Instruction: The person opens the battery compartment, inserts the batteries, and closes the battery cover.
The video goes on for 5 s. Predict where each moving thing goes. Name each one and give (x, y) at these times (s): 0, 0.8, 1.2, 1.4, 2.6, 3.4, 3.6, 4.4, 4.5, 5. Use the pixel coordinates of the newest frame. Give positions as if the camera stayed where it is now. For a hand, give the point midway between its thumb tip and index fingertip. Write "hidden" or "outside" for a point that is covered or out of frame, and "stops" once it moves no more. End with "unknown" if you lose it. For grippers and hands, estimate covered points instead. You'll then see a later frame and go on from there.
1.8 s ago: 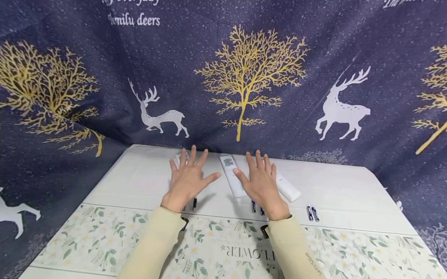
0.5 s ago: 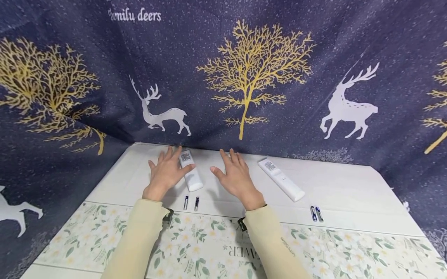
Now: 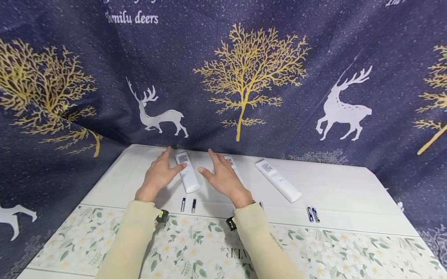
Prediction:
white remote control: (188, 172) (188, 172) (188, 172) (188, 172) (182, 171) (173, 168) (168, 165) (169, 160) stops
white battery cover: (191, 183) (191, 183) (191, 183) (191, 183) (191, 181) (190, 179) (188, 177) (191, 173) stops
left hand: (175, 154) (174, 157) (176, 158) (179, 162) (184, 165) (183, 157) (180, 155) (182, 148) (181, 148) (179, 145)
right hand: (204, 158) (199, 159) (199, 160) (199, 160) (195, 163) (189, 162) (188, 162) (191, 164) stops

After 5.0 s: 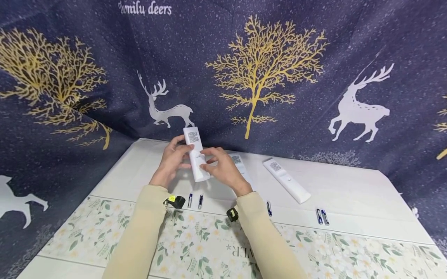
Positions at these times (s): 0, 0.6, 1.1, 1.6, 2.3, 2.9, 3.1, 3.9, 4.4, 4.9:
white remote control: (196, 154) (196, 156) (195, 155) (196, 156) (194, 155) (194, 155) (194, 155) (191, 154) (189, 152) (187, 152)
white battery cover: (200, 167) (199, 167) (198, 167) (199, 168) (199, 168) (199, 167) (199, 167) (202, 162) (208, 160) (209, 164)
left hand: (187, 140) (187, 140) (186, 140) (186, 141) (185, 142) (184, 141) (184, 141) (182, 139) (178, 138) (177, 138)
right hand: (200, 160) (198, 163) (197, 165) (197, 165) (199, 163) (198, 162) (199, 161) (203, 157) (207, 156) (209, 159)

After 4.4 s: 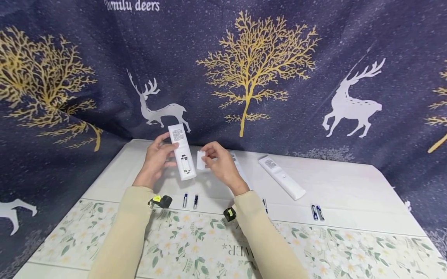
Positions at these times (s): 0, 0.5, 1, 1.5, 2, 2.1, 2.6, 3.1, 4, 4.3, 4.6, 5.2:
white battery cover: (202, 160) (203, 164) (205, 169) (206, 176) (206, 178) (207, 178) (207, 179) (205, 175) stops
right hand: (201, 155) (203, 158) (205, 164) (205, 172) (205, 173) (206, 174) (205, 174) (204, 172) (190, 184) (188, 189) (186, 193) (184, 201)

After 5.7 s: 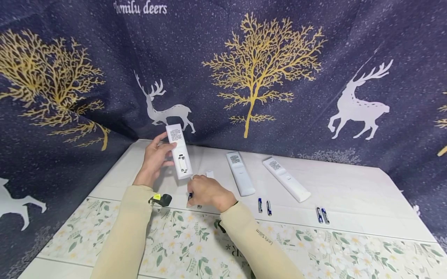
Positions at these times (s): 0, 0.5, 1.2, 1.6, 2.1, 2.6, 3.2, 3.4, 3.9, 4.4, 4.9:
blue and silver battery: (190, 197) (186, 199) (183, 188) (186, 180) (192, 165) (193, 162) (188, 159) (186, 159) (185, 162) stops
right hand: (188, 201) (184, 201) (178, 191) (182, 179) (190, 164) (192, 159) (187, 155) (186, 155) (183, 157) stops

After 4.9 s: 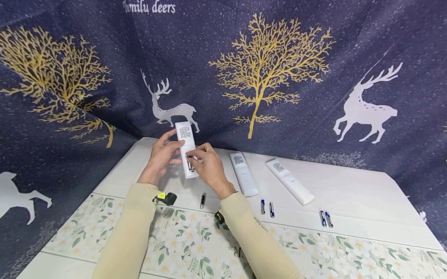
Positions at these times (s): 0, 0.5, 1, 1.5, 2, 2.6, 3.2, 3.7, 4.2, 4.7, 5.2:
right hand: (186, 156) (193, 148) (193, 150) (193, 150) (194, 152) (193, 150) (191, 148) (192, 147) (193, 147) (201, 151) (201, 161)

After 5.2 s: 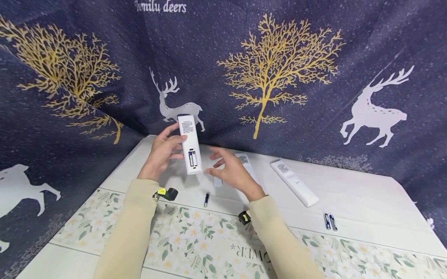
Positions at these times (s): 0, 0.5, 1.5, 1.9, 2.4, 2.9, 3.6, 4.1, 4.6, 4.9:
blue and silver battery: (207, 199) (207, 199) (207, 198) (207, 198) (208, 198) (210, 200) (209, 191) (214, 179) (211, 168) (203, 159)
right hand: (207, 160) (207, 182) (204, 201) (205, 201) (206, 201) (209, 203) (212, 194) (213, 180) (211, 169) (202, 161)

